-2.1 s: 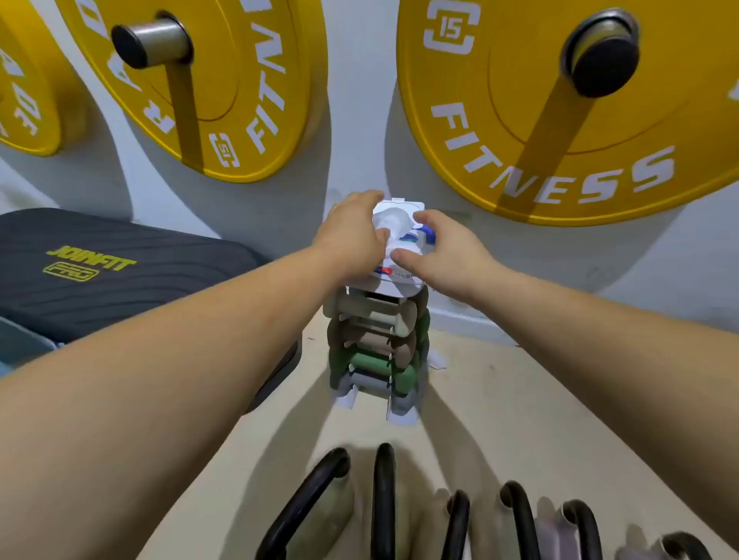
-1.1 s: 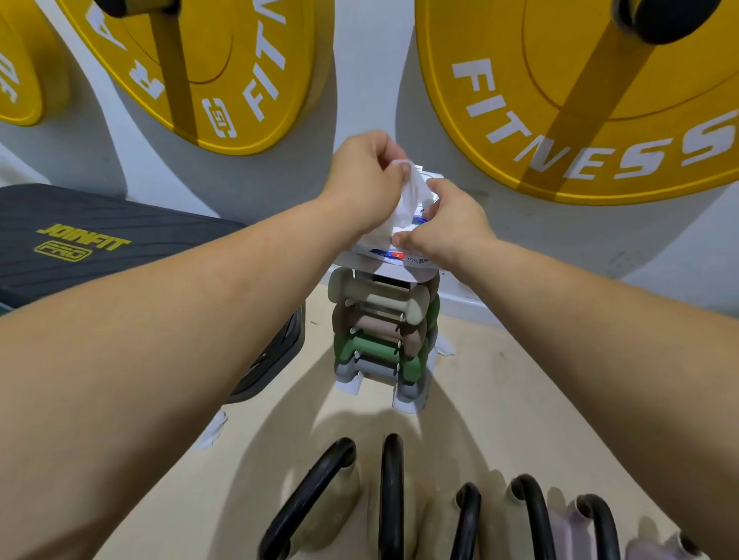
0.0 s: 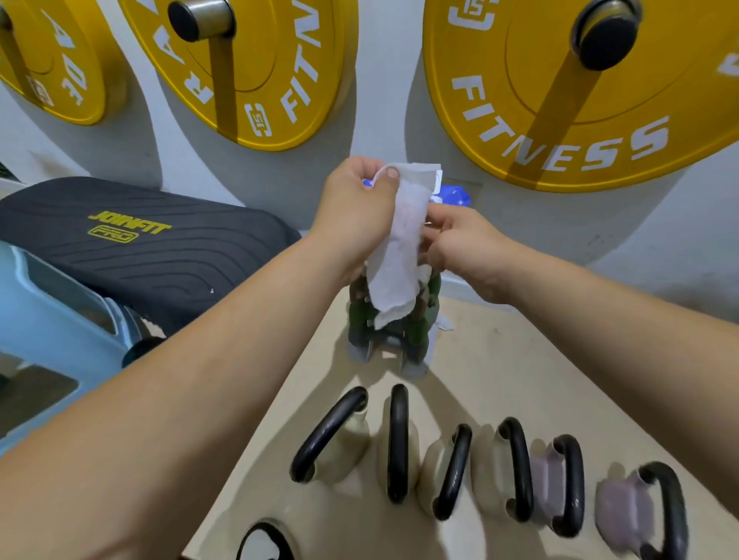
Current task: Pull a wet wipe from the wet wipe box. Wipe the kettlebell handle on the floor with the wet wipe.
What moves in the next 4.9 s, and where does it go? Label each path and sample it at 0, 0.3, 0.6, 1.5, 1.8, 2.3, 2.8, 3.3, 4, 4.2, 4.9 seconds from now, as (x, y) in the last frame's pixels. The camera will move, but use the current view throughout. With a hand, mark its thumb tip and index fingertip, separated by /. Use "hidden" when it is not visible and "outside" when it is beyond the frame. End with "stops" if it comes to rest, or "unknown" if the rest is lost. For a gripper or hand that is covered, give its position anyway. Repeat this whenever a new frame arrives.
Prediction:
white wet wipe: (398, 242) (418, 341) (377, 384) (336, 413) (326, 439) (340, 436) (338, 438) (340, 430) (336, 426) (323, 447) (310, 460)
left hand: (388, 173)/(393, 184) (418, 277)/(415, 297) (378, 351)/(369, 343) (326, 402)/(343, 417) (305, 389)/(331, 409) (337, 429)/(335, 420) (344, 417)/(331, 417) (341, 426)/(331, 423) (337, 428)/(327, 407) (324, 456)/(312, 425) (323, 464)/(316, 440)
right hand: (427, 267)/(399, 244) (414, 311)/(412, 321) (377, 338)/(393, 360) (353, 405)/(343, 392) (352, 408)/(342, 385) (352, 407)/(344, 387) (358, 396)/(345, 386) (355, 400)/(348, 389) (353, 391)/(342, 385) (353, 390)/(348, 388) (350, 396)/(353, 393)

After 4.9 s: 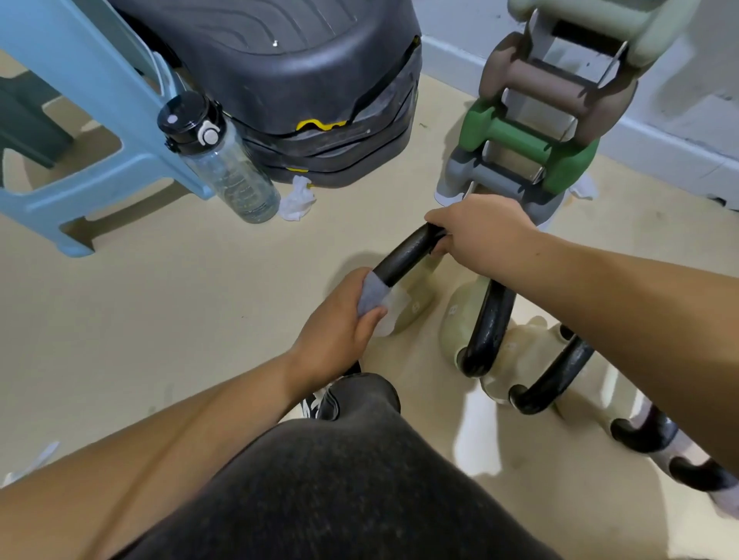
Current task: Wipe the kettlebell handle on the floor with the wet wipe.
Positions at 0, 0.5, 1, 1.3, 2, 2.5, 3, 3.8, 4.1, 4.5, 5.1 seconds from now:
white wet wipe: (373, 296) (431, 243) (419, 284) (429, 248) (436, 261) (427, 260) (416, 260) (387, 278) (383, 281) (354, 310) (380, 280)
left hand: (389, 304)/(385, 275) (423, 261)/(416, 240) (432, 240)/(424, 234) (411, 268)/(420, 237) (421, 269)/(435, 223) (439, 237)/(440, 231) (412, 272)/(406, 231) (347, 301)/(335, 295) (370, 324)/(350, 317) (353, 335)/(347, 317) (318, 336)/(329, 310)
right hand: (443, 234)/(447, 232) (450, 236)/(436, 230) (455, 225)/(436, 229) (461, 216)/(454, 229) (467, 219)/(458, 234) (496, 225)/(489, 229) (477, 219)/(468, 221) (397, 283)/(390, 268) (387, 278)/(375, 256) (375, 304)/(363, 284) (369, 330)/(362, 314)

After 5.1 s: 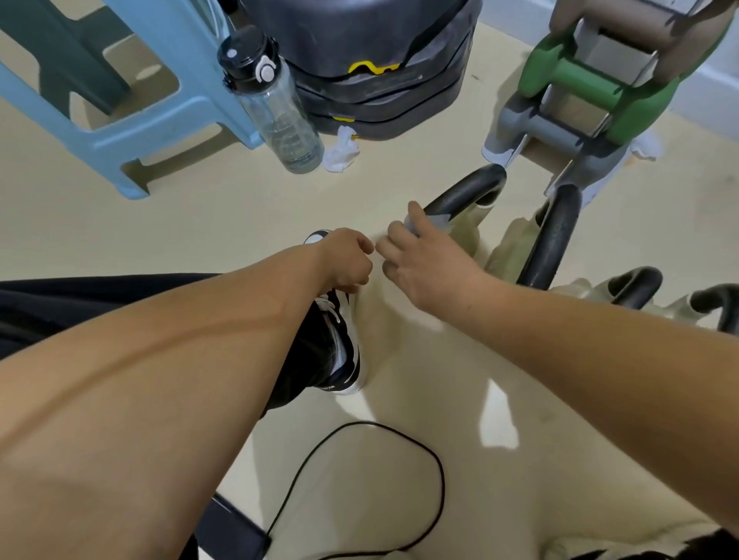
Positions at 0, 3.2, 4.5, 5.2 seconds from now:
white wet wipe: (425, 224) (460, 237) (415, 132) (452, 197)
left hand: (359, 276)/(370, 255) (381, 216)/(394, 208) (398, 98)/(408, 94) (452, 208)/(436, 192)
right hand: (410, 272)/(403, 258) (478, 177)/(457, 199) (517, 172)/(502, 155) (510, 191)/(486, 182)

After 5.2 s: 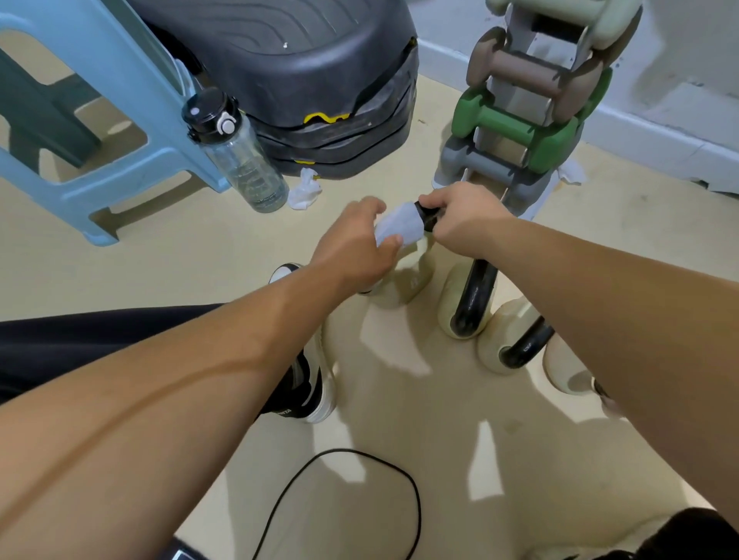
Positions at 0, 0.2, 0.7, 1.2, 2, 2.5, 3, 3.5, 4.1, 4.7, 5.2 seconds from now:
white wet wipe: (398, 226) (409, 222) (383, 233) (381, 245) hidden hidden hidden (480, 227) (515, 227) (491, 262) (499, 234)
left hand: (398, 236)/(384, 223) (407, 227)/(397, 216) (360, 224)/(363, 235) (383, 261)/(373, 246) (389, 243)/(400, 219) (424, 221)/(421, 196) (423, 219)/(423, 198) (479, 213)/(483, 193) (505, 217)/(501, 182) (503, 281)/(485, 250) (500, 247)/(488, 245)
right hand: (445, 218)/(426, 212) (441, 217)/(421, 214) (445, 218)/(421, 212) (445, 225)/(421, 219) (448, 214)/(416, 201) (455, 210)/(431, 205) (525, 218)/(518, 230) (530, 222)/(517, 232) (548, 220)/(526, 211) (541, 223)/(518, 224) (536, 230)/(515, 235)

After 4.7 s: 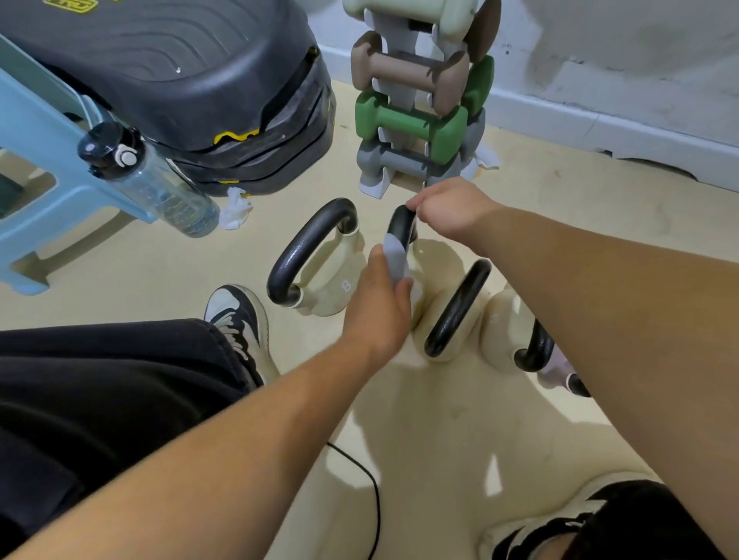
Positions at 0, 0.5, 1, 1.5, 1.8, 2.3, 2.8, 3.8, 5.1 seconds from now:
white wet wipe: (395, 257) (405, 229) (393, 255) (388, 308) (396, 248) (383, 320) (372, 313) (346, 294) (388, 227)
left hand: (407, 274)/(390, 246) (407, 241)/(399, 240) (404, 262)/(388, 271) (402, 316)/(379, 286) (404, 250)/(392, 263) (399, 329)/(387, 310) (408, 287)/(393, 281) (397, 284)/(403, 279) (387, 295)/(393, 292)
right hand: (432, 213)/(417, 217) (429, 221)/(417, 228) (394, 217)/(402, 209) (391, 221)/(401, 215) (389, 225)/(397, 205) (386, 221)/(397, 194) (387, 221)/(395, 196) (388, 222)/(397, 205) (407, 248)/(398, 250)

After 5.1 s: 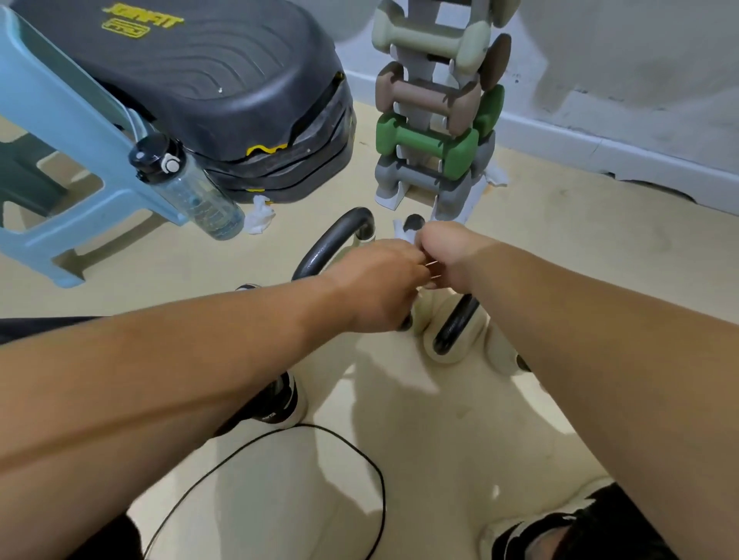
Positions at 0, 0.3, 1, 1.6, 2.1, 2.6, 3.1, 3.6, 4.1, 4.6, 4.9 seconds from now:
white wet wipe: (404, 233) (402, 261) (403, 232) (404, 228) (405, 224) (402, 230) (391, 287) (404, 231) (401, 228) (387, 245) (405, 262)
left hand: (401, 293)/(406, 292) (370, 284)/(371, 290) (364, 282)/(366, 293) (366, 282)/(379, 286) (360, 285)/(368, 296) (371, 278)/(380, 284) (351, 305)/(364, 309) (365, 284)/(376, 286) (358, 270)/(367, 268) (364, 279)/(369, 289) (355, 291)/(362, 295)
right hand: (420, 253)/(412, 255) (400, 252)/(397, 259) (387, 250)/(409, 243) (403, 224)/(399, 231) (390, 272)/(399, 224) (405, 213)/(409, 217) (386, 294)/(424, 267) (399, 231)/(415, 231) (393, 252)/(428, 219) (392, 242)/(401, 242) (386, 294)/(379, 281)

